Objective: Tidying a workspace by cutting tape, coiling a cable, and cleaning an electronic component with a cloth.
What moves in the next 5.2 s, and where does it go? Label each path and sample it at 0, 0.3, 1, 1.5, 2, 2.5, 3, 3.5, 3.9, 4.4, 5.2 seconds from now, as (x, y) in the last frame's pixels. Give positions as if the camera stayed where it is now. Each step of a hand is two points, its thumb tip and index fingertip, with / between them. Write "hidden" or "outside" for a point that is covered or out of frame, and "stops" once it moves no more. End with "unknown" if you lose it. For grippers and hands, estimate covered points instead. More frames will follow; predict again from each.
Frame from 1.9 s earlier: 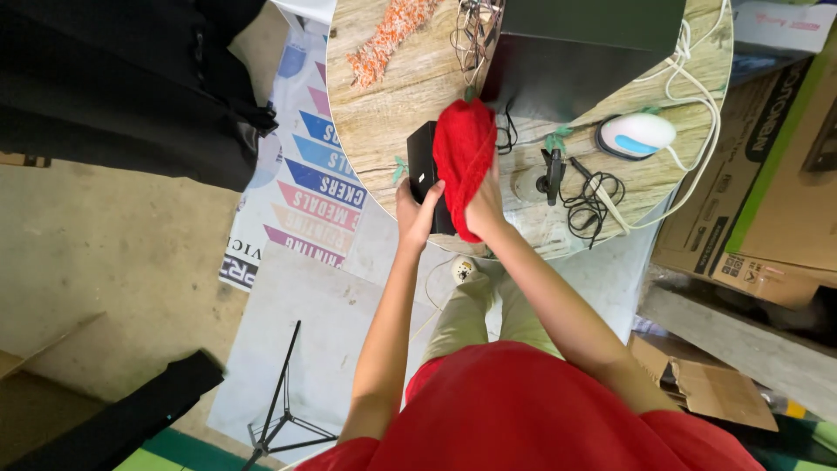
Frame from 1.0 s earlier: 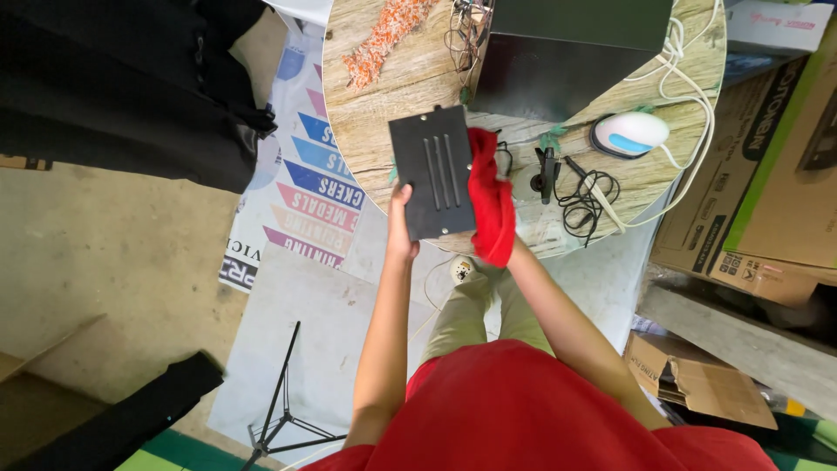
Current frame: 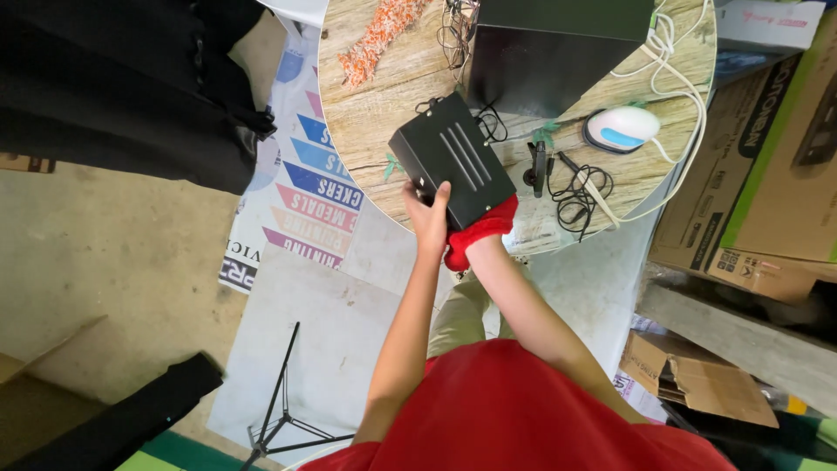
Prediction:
small black electronic box: (452, 161) (455, 156) (437, 180) (478, 192) (455, 206) (436, 214) (449, 220) (412, 180) stops
red cloth: (484, 229) (484, 225) (506, 187) (483, 180) (512, 193) (507, 242) (502, 259) (504, 283) (557, 245) (515, 211) (541, 224)
black cable of the small box: (489, 124) (489, 124) (489, 124) (489, 124) (489, 124) (489, 124) (466, 223) (451, 287) (491, 294) (500, 247) (522, 287)
left hand: (446, 184)/(419, 176) (443, 191)/(416, 180) (426, 214)/(378, 177) (430, 247)/(408, 188) (424, 250)/(404, 191) (403, 225)/(421, 167) (435, 219)/(430, 192) (445, 252)/(450, 247) (454, 246)/(463, 242) (469, 213)/(474, 208) (484, 189)/(501, 189)
right hand: (482, 175)/(464, 164) (472, 176)/(456, 167) (502, 149)/(489, 159) (474, 165)/(467, 168) (496, 204)/(494, 177) (500, 248)/(497, 230) (512, 262)/(505, 250) (510, 305)/(502, 283) (549, 231)/(538, 221) (497, 203)/(491, 206) (522, 209)/(508, 212)

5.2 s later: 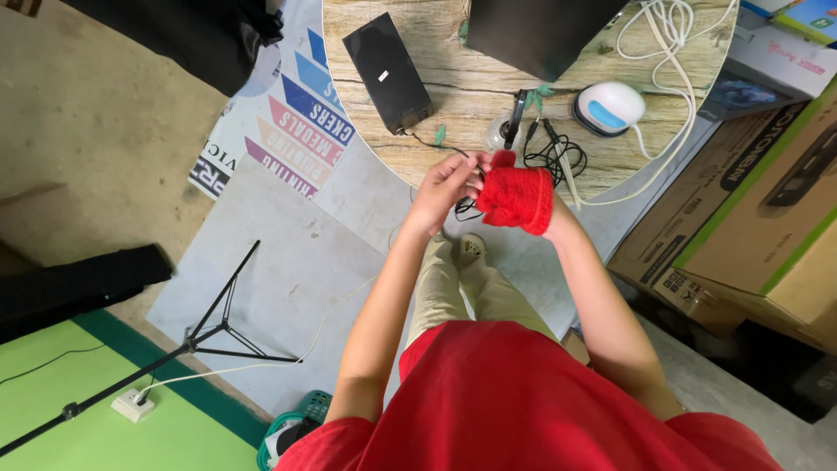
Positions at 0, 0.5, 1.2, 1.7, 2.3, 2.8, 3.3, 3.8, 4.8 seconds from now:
small black electronic box: (387, 73) (387, 73) (387, 73) (387, 73) (387, 73) (387, 73) (387, 73) (387, 73) (387, 98)
red cloth: (515, 195) (504, 208) (495, 215) (499, 198) (466, 204) (486, 168) (474, 149) (480, 147) (500, 138)
black cable of the small box: (466, 190) (432, 167) (420, 172) (453, 187) (408, 172) (434, 172) (425, 166) (398, 165) (412, 178)
left hand: (466, 155)/(483, 158) (388, 120)/(409, 109) (371, 122)/(393, 135) (468, 198)/(463, 190) (408, 150)/(418, 151) (464, 173)/(442, 153) (438, 158)/(437, 150) (414, 147)/(414, 142) (400, 156)/(405, 148)
right hand: (499, 178)/(486, 180) (483, 205)/(486, 210) (486, 219)/(470, 191) (486, 192)/(474, 191) (463, 193)/(444, 196) (462, 167)/(458, 157) (459, 134)/(464, 134) (470, 135)/(474, 132) (441, 109)/(448, 120)

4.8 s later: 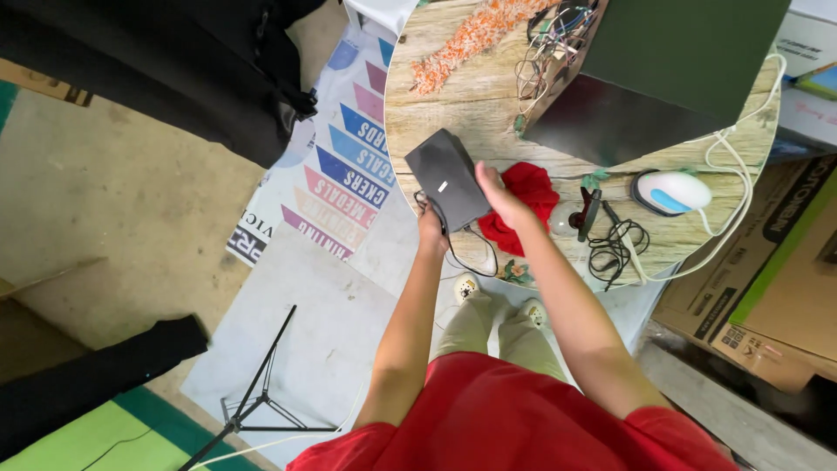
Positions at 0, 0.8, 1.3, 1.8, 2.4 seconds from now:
black cable of the small box: (445, 233) (557, 291) (728, 330) outside outside
left hand: (428, 199)/(434, 192) (558, 245)/(573, 236) (763, 300)/(774, 296) outside outside
right hand: (478, 165)/(481, 172) (682, 294)/(662, 270) outside outside outside

